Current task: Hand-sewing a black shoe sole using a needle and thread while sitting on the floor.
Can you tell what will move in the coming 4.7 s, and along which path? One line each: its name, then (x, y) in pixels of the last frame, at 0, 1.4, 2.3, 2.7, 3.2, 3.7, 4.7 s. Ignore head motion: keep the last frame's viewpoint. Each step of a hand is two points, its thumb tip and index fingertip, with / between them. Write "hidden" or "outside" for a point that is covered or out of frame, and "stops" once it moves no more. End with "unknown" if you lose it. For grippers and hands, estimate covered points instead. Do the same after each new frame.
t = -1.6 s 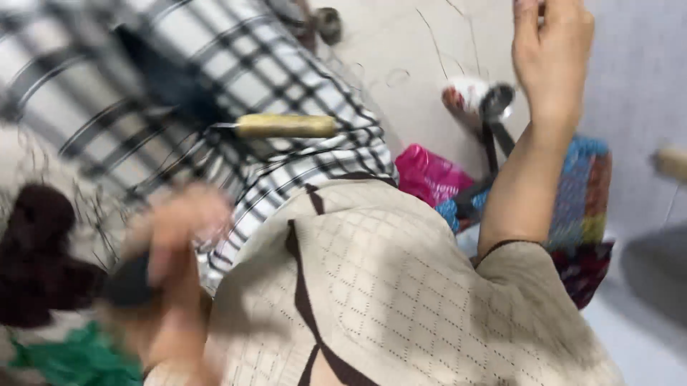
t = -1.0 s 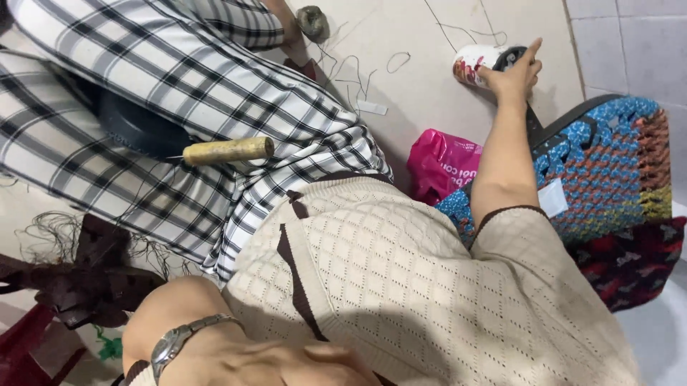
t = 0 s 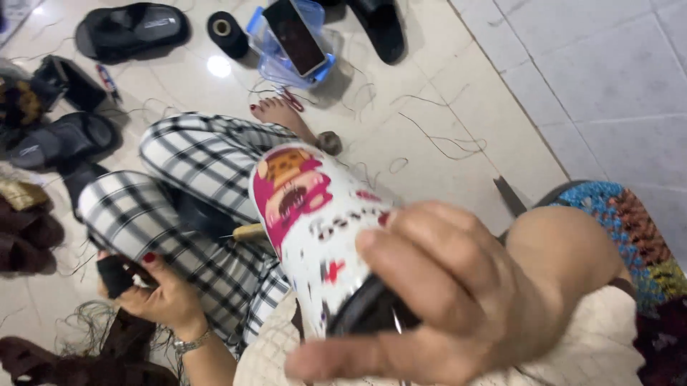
white printed tumbler with black lid: (327, 247) (373, 183) (321, 218) stops
wooden-handled sewing awl: (248, 232) (248, 232) (248, 232) (233, 230) (229, 234) (259, 228) (319, 119)
black sandal with stitched sole: (202, 214) (202, 214) (202, 214) (202, 214) (211, 214) (227, 207) (243, 199)
black sewing thread: hidden hidden hidden hidden (204, 246) (232, 243) (233, 188)
left hand: (145, 259)/(107, 259) (141, 265)/(115, 258) (176, 264)/(148, 273) (216, 260)/(217, 278) (206, 259)/(201, 254) (215, 246)/(217, 254) (86, 322)/(88, 339)
right hand: (299, 325)/(322, 349) (381, 211)/(403, 136) (397, 134)/(423, 103) (235, 239)/(226, 231) (232, 234)/(216, 236) (244, 245)/(241, 237) (304, 114)/(306, 107)

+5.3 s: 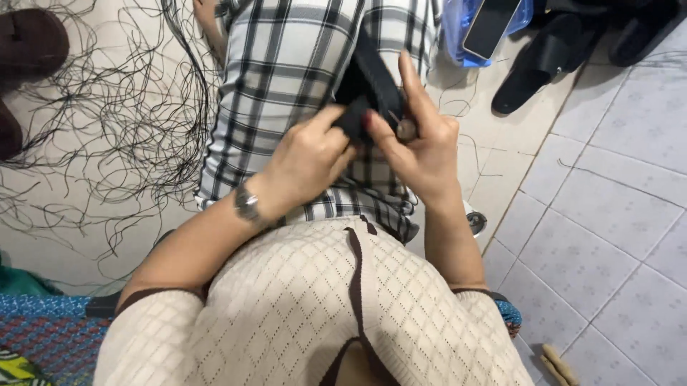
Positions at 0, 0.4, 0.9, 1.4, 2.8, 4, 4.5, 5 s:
wooden-handled sewing awl: (406, 128) (418, 161) (396, 239) (429, 157) (412, 149) (460, 158) (391, 166) (419, 169)
black sandal with stitched sole: (372, 84) (378, 94) (376, 95) (376, 95) (376, 95) (387, 97) (372, 98) (374, 100)
black sewing thread: (409, 135) (379, 140) hidden hidden (365, 142) (412, 147) (362, 155) (378, 153)
left hand: (350, 137)/(335, 141) (369, 126)/(328, 147) (374, 166)/(339, 170) (299, 128)/(230, 116) (357, 167)/(336, 166) (380, 143)/(368, 142) (328, 140)/(322, 140) (360, 143)/(335, 146)
right hand: (374, 115)/(396, 81) (387, 145)/(387, 155) (367, 241)/(347, 226) (422, 161)/(401, 138) (410, 153)/(405, 144) (426, 163)/(429, 162) (391, 159)/(388, 158) (396, 158)/(399, 144)

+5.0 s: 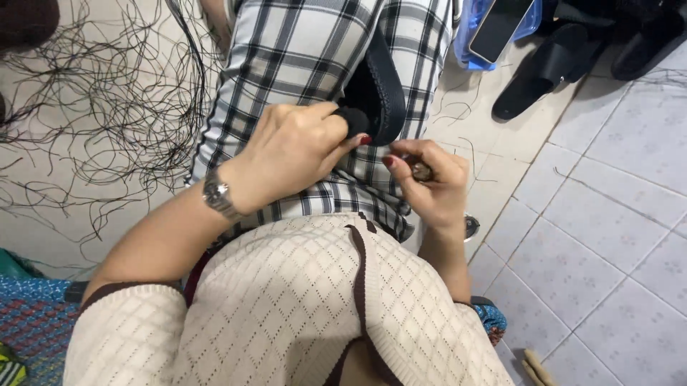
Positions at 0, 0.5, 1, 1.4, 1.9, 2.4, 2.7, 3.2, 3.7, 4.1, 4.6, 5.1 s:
wooden-handled sewing awl: (419, 169) (424, 192) (432, 157) (430, 150) (421, 172) (416, 163) (440, 193) (452, 165) (502, 208) (414, 174) (423, 203) (430, 159)
black sewing thread: (378, 150) (372, 170) hidden hidden hidden (375, 154) (392, 168) (405, 162) (388, 160) (374, 159) (370, 174) hidden
left hand: (360, 139)/(333, 140) (370, 137)/(331, 143) (234, 65)/(157, 30) (401, 131)/(380, 80) (360, 159)/(332, 140) (359, 169)/(360, 161) (369, 151)/(346, 154) (374, 149)/(356, 148) (254, 94)/(227, 106) (351, 152)/(333, 157) (368, 145)/(335, 148) (189, 46)/outside
right hand: (396, 157)/(399, 142) (375, 184)/(371, 178) (421, 157)/(402, 134) (433, 161)/(401, 127) (402, 168)/(407, 153) (415, 174)/(398, 152) (406, 190)/(412, 170) (421, 165)/(425, 167) (535, 191)/(524, 193) (390, 159)/(398, 150) (380, 196)/(374, 190) (421, 163)/(399, 141)

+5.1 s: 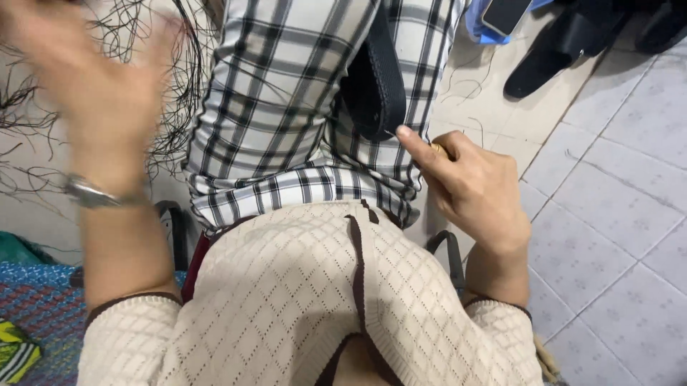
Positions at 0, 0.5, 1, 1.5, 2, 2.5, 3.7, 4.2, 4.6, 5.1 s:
wooden-handled sewing awl: (436, 150) (435, 159) (418, 144) (406, 157) (448, 186) (443, 181) (423, 122) (442, 154) (427, 154) (443, 170)
black sandal with stitched sole: (375, 86) (385, 85) (382, 89) (374, 92) (376, 87) (377, 89) (375, 87) (385, 73) (385, 79) (385, 85)
black sewing thread: hidden hidden hidden (368, 141) (389, 163) (392, 163) hidden (387, 145) (385, 132) hidden
left hand: (179, 30)/outside (403, 121)/(363, 96) (393, 143)/(355, 93) (351, 160)/(360, 144) (370, 143)/(364, 130) (369, 143)/(360, 126) (372, 173)/(341, 167) (369, 136)/(344, 141) (372, 109)/(336, 128) (157, 19)/(91, 45)
right hand: (427, 154)/(404, 131) (438, 170)/(404, 127) (401, 144)/(400, 131) (404, 160)/(397, 151) (419, 194)/(421, 164) (399, 185)/(402, 187) (392, 107)/(415, 59) (404, 142)/(404, 142) (399, 136)/(402, 147) (426, 172)/(417, 152)

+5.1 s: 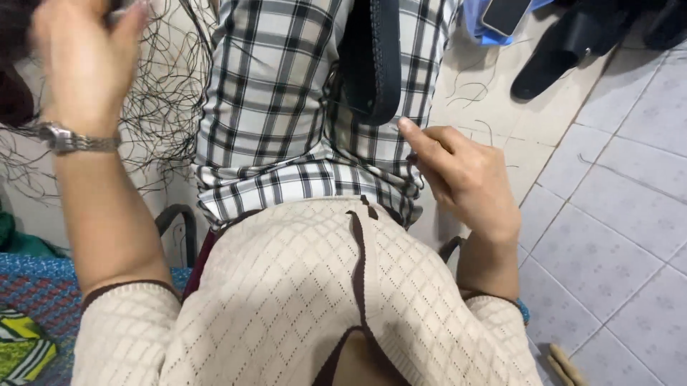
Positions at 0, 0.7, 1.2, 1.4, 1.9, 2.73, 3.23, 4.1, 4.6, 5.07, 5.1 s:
wooden-handled sewing awl: (433, 147) (422, 137) (406, 136) (404, 139) (401, 132) (445, 180) (433, 152) (406, 164) (413, 155) (418, 130) (417, 129)
black sewing thread: hidden hidden (361, 112) (361, 127) (366, 114) (398, 144) (390, 141) (364, 128) (368, 158) (375, 111) (374, 109)
left hand: (163, 16)/(102, 39) (380, 121)/(344, 96) (358, 123)/(335, 90) (334, 153)/(341, 148) (341, 132)/(353, 115) (362, 139)/(366, 104) (376, 125)/(370, 101) (312, 95)/(308, 93) (353, 177)/(332, 187) (367, 90)/(330, 109) (367, 89)/(329, 109)
right hand: (418, 152)/(405, 127) (417, 146)/(393, 113) (396, 140)/(400, 121) (403, 138)/(400, 132) (399, 136)/(391, 124) (438, 186)/(429, 145) (398, 156)/(401, 156) (423, 142)/(421, 143) (385, 148)/(395, 125) (388, 116)/(393, 128) (388, 115)/(393, 128)

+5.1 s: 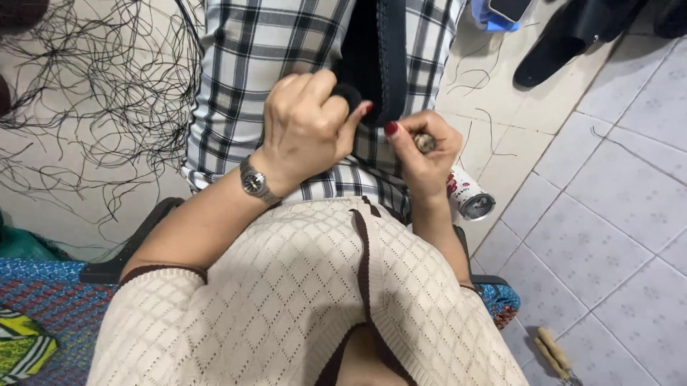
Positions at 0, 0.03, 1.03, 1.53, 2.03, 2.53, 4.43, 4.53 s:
wooden-handled sewing awl: (423, 142) (422, 140) (437, 148) (414, 133) (404, 148) (430, 154) (560, 183) (586, 159)
black sewing thread: (378, 121) (377, 119) (363, 138) (363, 144) (364, 153) (386, 137) (477, 146) (490, 128)
left hand: (370, 101)/(330, 120) (371, 100)/(330, 119) (382, 150)/(360, 99) (381, 139)/(352, 85) (345, 189)/(354, 180) (360, 157)/(366, 140) (203, 55)/(174, 50) (150, 40)/(121, 70)
right hand: (391, 126)/(396, 137) (392, 125)/(396, 137) (429, 154)/(400, 125) (414, 140)/(389, 117) (405, 149)/(403, 147) (436, 166)/(412, 144) (547, 149)/(558, 161) (574, 128)/(587, 122)

